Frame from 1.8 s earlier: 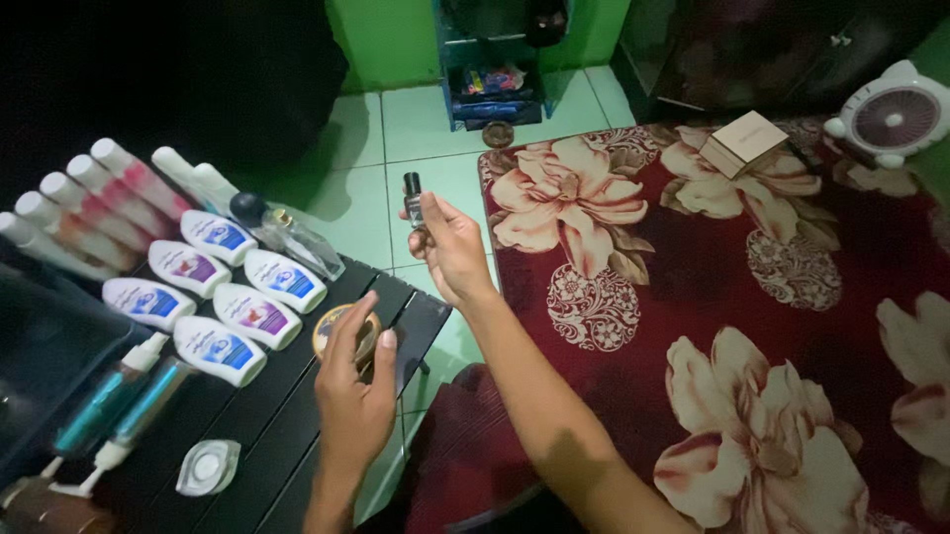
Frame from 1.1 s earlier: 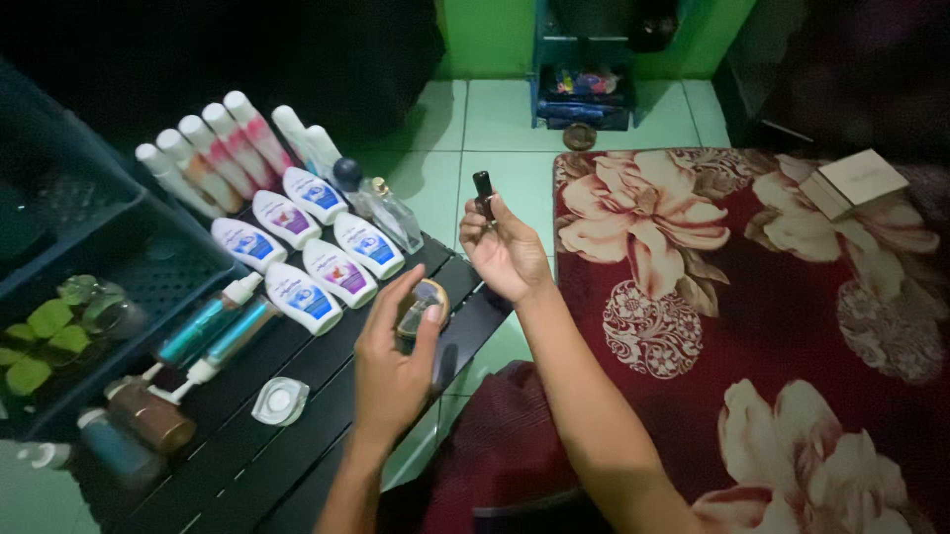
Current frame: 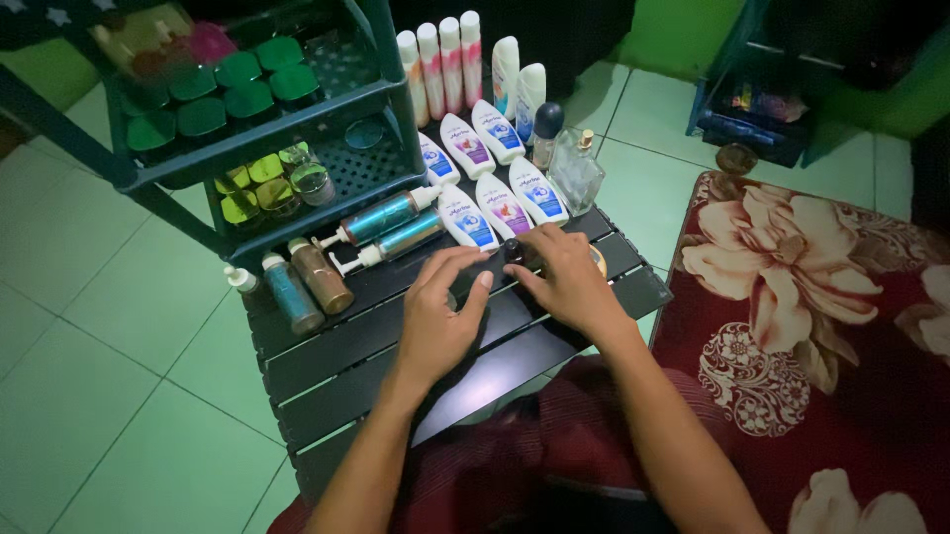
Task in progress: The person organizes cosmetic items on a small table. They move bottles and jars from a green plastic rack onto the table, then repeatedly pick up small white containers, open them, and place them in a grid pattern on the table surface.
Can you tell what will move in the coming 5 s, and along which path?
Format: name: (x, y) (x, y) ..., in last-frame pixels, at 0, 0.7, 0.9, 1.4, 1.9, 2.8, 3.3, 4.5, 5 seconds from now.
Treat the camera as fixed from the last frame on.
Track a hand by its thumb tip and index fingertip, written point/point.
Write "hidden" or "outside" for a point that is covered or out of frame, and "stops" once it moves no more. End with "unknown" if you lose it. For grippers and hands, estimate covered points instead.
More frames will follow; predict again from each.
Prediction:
small black bottle: (514, 252) (517, 266) (510, 263) (515, 256) (480, 258) (522, 249) stops
round black and gold tin: (592, 264) (567, 271) (565, 267) (556, 260) (551, 225) (571, 257) stops
left hand: (486, 278)/(482, 256) (502, 286)/(494, 261) (517, 275)/(500, 249) (523, 264)/(513, 249) (490, 270)/(481, 254) (447, 288)/(434, 264) (425, 270)/(409, 248) (346, 270)/(321, 246) (336, 273)/(312, 250)
right hand: (508, 275)/(517, 245) (549, 301)/(563, 240) (552, 300)/(570, 239) (551, 292)/(567, 235) (523, 225)/(527, 209) (641, 368)/(628, 393) (444, 173)/(449, 181) (349, 181)/(356, 155) (291, 105)/(313, 50)

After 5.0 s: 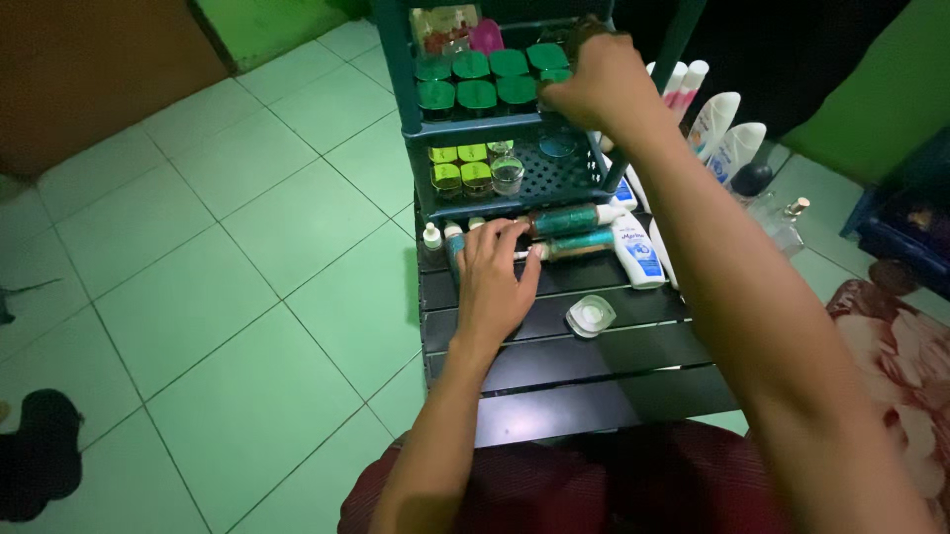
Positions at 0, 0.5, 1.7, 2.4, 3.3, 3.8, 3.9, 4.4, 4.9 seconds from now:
clear jar with green lid: (555, 89) (590, 99) (575, 279) stops
clear jar with yellow lid: (475, 177) (475, 177) (475, 177) (475, 177) (475, 177) (480, 172) (484, 168) (546, 249) (552, 286)
left hand: (538, 253)/(526, 225) (540, 247)/(524, 220) (574, 280)/(567, 265) (563, 268)/(556, 248) (493, 239)/(481, 211) (503, 246)/(481, 209) (503, 245)/(477, 207) (547, 280)/(526, 220) (563, 302)/(548, 255)
right hand: (548, 95)/(586, 54) (597, 93)/(619, 81) (602, 338)/(610, 296) (604, 301)/(616, 269) (499, 191)/(518, 178) (470, 191)/(498, 176) (479, 193)/(505, 177) (557, 252)/(555, 240) (615, 274)/(608, 263)

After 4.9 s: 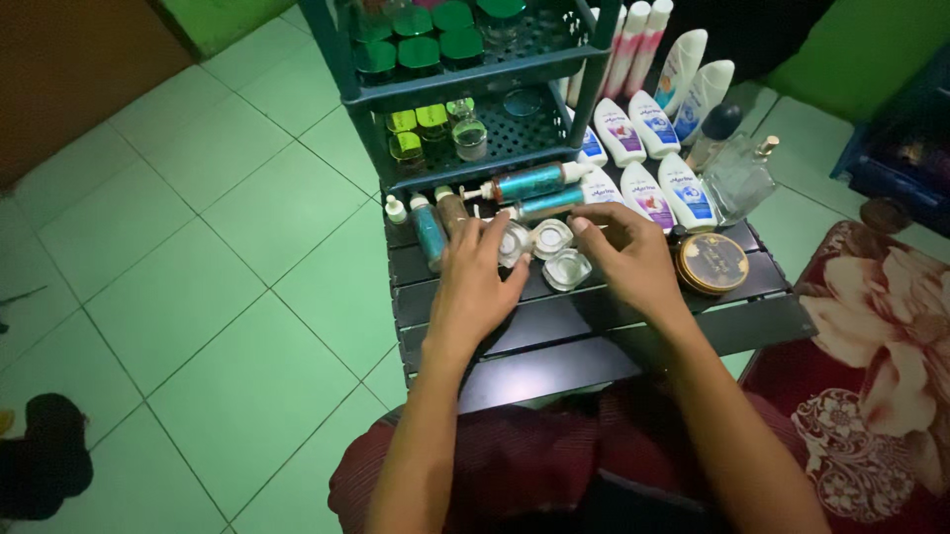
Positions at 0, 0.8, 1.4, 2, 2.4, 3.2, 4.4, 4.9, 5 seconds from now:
clear jar with green lid: (502, 12) (502, 12) (502, 12) (502, 12) (502, 12) (502, 12) outside (518, 186) (525, 220)
left hand: (527, 259)/(507, 212) (515, 267)/(502, 214) (519, 264)/(513, 226) (520, 264)/(516, 230) (522, 260)/(520, 231) (456, 225)/(440, 191) (468, 223)/(448, 184) (514, 246)/(473, 173) (533, 264)/(506, 194)
right hand: (578, 225)/(573, 216) (575, 237)/(578, 221) (550, 257)/(555, 226) (538, 272)/(556, 219) (534, 268)/(551, 222) (481, 179)/(482, 160) (515, 8)/outside (526, 198)/(530, 172) (540, 219)/(535, 207)

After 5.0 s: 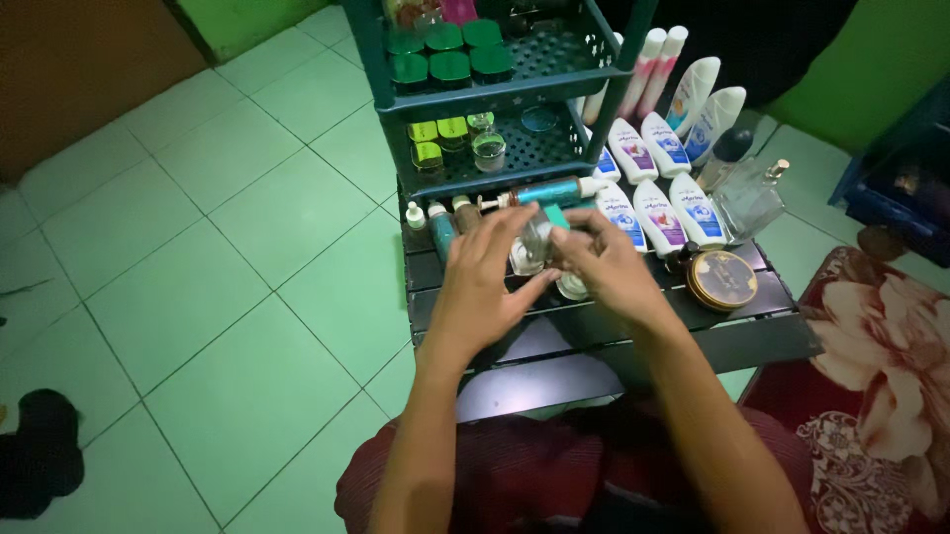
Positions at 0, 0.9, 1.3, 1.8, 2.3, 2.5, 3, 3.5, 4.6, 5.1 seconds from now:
clear jar with green lid: (543, 231) (490, 285) (492, 277) (498, 274) stops
clear jar with green lid: (491, 64) (491, 64) (491, 64) (491, 64) (491, 64) (491, 64) (491, 64) (485, 56) (539, 261) (536, 301)
left hand: (551, 275)/(529, 205) (500, 304)/(495, 254) (495, 302)/(495, 253) (499, 295)/(502, 256) (505, 265)/(493, 225) (498, 249)/(477, 201) (481, 132)/(461, 61) (487, 145)/(469, 68) (561, 289)/(547, 236) (536, 330)/(542, 277)
right hand: (557, 231)/(551, 220) (562, 251)/(563, 237) (563, 250)/(564, 234) (556, 255)/(557, 239) (539, 251)/(540, 235) (530, 223)/(534, 210) (514, 78)/(532, 29) (479, 73)/(516, 55) (563, 254)/(558, 258) (591, 259)/(597, 247)

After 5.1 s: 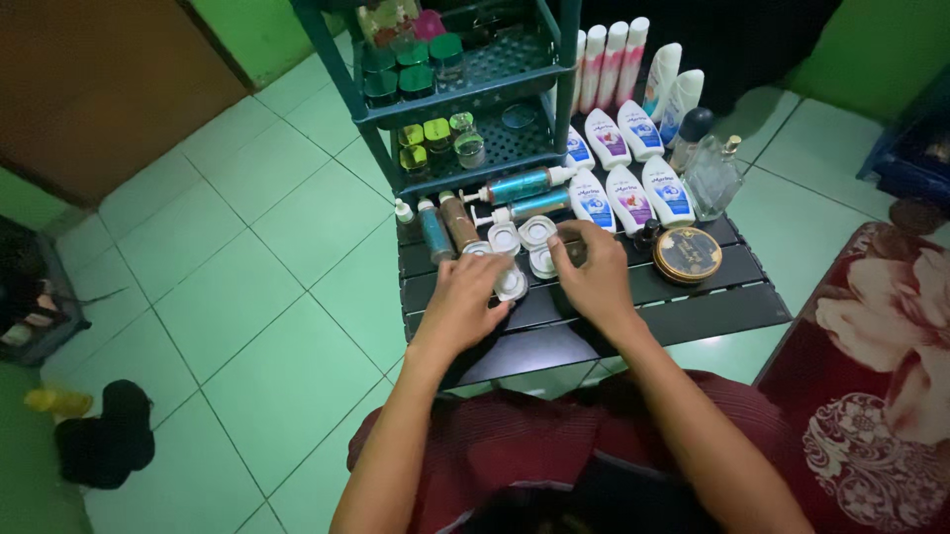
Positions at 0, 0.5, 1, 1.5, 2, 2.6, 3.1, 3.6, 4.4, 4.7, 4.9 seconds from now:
clear jar with yellow lid: (436, 133) (436, 133) (436, 133) (436, 133) (436, 133) (436, 133) (443, 137) (438, 135) (533, 256) (588, 216) (599, 221)
left hand: (507, 308)/(508, 259) (501, 292)/(493, 251) (506, 289)/(498, 255) (484, 247)/(479, 219) (465, 244)/(446, 211) (430, 222)/(411, 190) (427, 214)/(411, 185) (425, 209)/(406, 189) (533, 282)/(524, 231) (528, 264)/(517, 214) (517, 253)/(507, 215)
right hand: (552, 240)/(560, 229) (552, 257)/(556, 232) (552, 252)/(556, 233) (546, 255)/(554, 233) (529, 248)/(535, 224) (449, 171)/(463, 159) (440, 148)/(454, 138) (447, 159)/(452, 130) (552, 254)/(540, 243) (594, 226)/(591, 202) (618, 221)/(606, 205)

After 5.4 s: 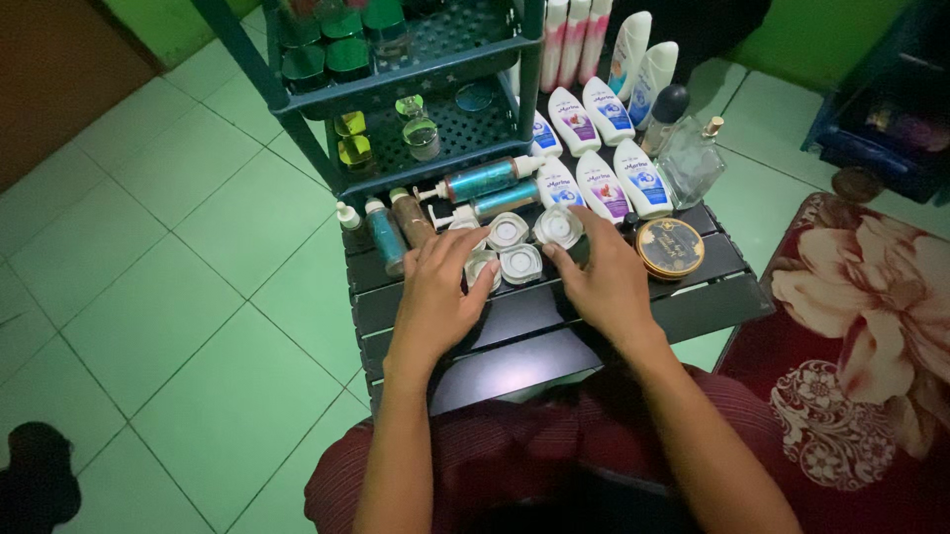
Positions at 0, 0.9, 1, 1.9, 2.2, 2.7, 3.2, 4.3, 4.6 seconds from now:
clear jar with yellow lid: (558, 228) (542, 236) (542, 236) (539, 229) stops
clear jar with green lid: (384, 18) (384, 18) (384, 18) (384, 18) (384, 18) (386, 16) outside (573, 263) (578, 260)
left hand: (496, 270)/(487, 233) (513, 290)/(506, 252) (516, 291)/(509, 254) (453, 243)/(428, 198) (401, 163)/(366, 103) (411, 127)/(369, 57) (390, 118)/(352, 26) (564, 296)/(560, 247) (554, 292)/(549, 240)
right hand: (551, 249)/(574, 207) (549, 260)/(554, 218) (550, 259)/(556, 219) (492, 231)/(496, 197) (429, 95)/(430, 57) (393, 52)/outside (385, 25)/outside (585, 260)/(581, 242) (585, 269)/(585, 245)

